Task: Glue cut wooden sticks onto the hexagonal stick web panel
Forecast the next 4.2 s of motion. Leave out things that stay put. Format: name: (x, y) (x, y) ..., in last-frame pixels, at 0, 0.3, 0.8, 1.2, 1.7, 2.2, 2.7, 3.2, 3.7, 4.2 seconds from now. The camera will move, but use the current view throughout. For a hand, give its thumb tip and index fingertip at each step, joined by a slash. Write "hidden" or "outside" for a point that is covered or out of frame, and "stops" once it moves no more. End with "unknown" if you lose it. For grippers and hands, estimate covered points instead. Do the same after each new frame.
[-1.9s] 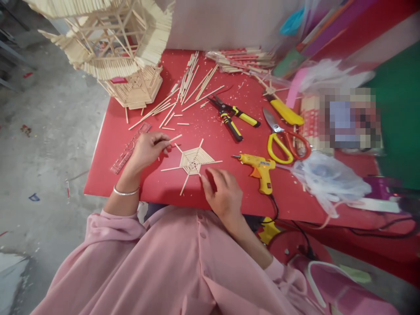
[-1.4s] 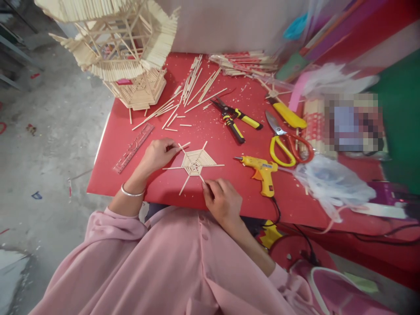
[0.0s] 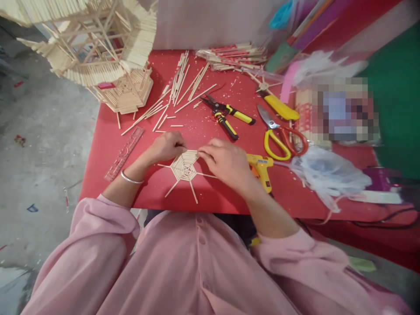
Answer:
short cut wooden stick: (191, 151) (189, 149) (176, 149) (175, 159) (176, 158) (176, 156) (177, 157) (177, 157) (176, 157) (178, 154)
left hand: (183, 148)/(185, 151) (183, 148)/(186, 150) (166, 164)/(168, 160) (167, 164)/(171, 162) (169, 163)/(172, 162) (168, 163)/(171, 162) (168, 162)/(171, 162) (168, 162)/(171, 162) (168, 163)/(171, 162) (175, 158)/(170, 159)
right hand: (200, 152)/(198, 153) (195, 150)/(194, 151) (181, 149)/(179, 150) (179, 154)/(176, 157) (176, 154)/(174, 154) (188, 147)/(180, 149) stops

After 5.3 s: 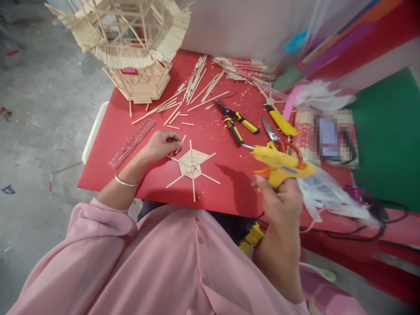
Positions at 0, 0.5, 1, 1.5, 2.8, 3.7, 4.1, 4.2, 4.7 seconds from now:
yellow hot glue gun: (278, 163) (226, 142) (224, 142) (231, 153) (228, 157) (227, 152) (221, 142) (222, 142) (253, 168)
left hand: (183, 145)/(180, 148) (182, 149)/(182, 153) (183, 150)/(183, 154) (184, 153)/(182, 156) (180, 153)/(181, 156) (181, 152)/(181, 155) (180, 153)/(181, 156) (181, 153)/(181, 156) (188, 147)/(185, 149)
right hand: (257, 175)/(261, 177) (219, 150)/(231, 146) (220, 150)/(230, 147) (226, 160)/(235, 159) (224, 165)/(232, 164) (223, 160)/(232, 158) (219, 151)/(227, 147) (219, 151)/(228, 148) (238, 175)/(249, 184)

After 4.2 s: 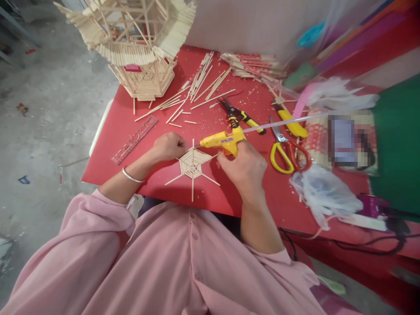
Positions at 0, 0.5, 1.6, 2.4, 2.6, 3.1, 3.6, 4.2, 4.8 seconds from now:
yellow hot glue gun: (224, 142) (256, 169) (223, 140) (205, 146) (204, 146) (206, 146) (214, 142) (221, 138) (222, 138)
left hand: (182, 151)/(182, 154) (189, 145)/(186, 148) (180, 149)/(180, 152) (175, 149)/(178, 151) stops
right hand: (221, 150)/(230, 147) (239, 176)/(251, 185) (222, 152)/(232, 145) (209, 155)/(217, 149) (206, 155)/(215, 149) (210, 156)/(217, 150) (215, 154)/(224, 149) (222, 150)/(231, 144) (224, 149)/(232, 143)

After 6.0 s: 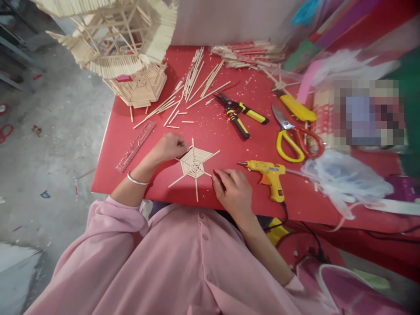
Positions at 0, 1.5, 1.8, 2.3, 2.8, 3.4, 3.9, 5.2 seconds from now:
left hand: (183, 151)/(182, 154) (183, 152)/(183, 156) (184, 152)/(182, 156) (185, 152)/(185, 155) (185, 153)/(188, 153) (182, 158)/(190, 151) (180, 157)/(190, 153) (179, 157)/(188, 154)

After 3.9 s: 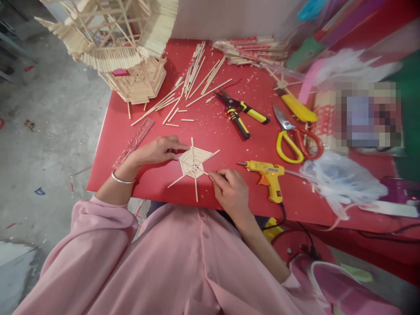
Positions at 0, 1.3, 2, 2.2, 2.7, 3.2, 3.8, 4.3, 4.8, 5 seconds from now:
left hand: (179, 156)/(190, 152) (178, 156)/(187, 153) (178, 154)/(188, 153) (180, 155)/(187, 154) (184, 151)/(181, 155) (182, 151)/(184, 155) stops
right hand: (214, 177)/(208, 173) (214, 177)/(208, 173) (215, 177)/(207, 173) (215, 177)/(207, 173) (214, 177)/(207, 173) (201, 157)/(194, 144) (200, 156)/(191, 147) (200, 156)/(190, 148) (201, 156)/(191, 145) (201, 156)/(191, 142)

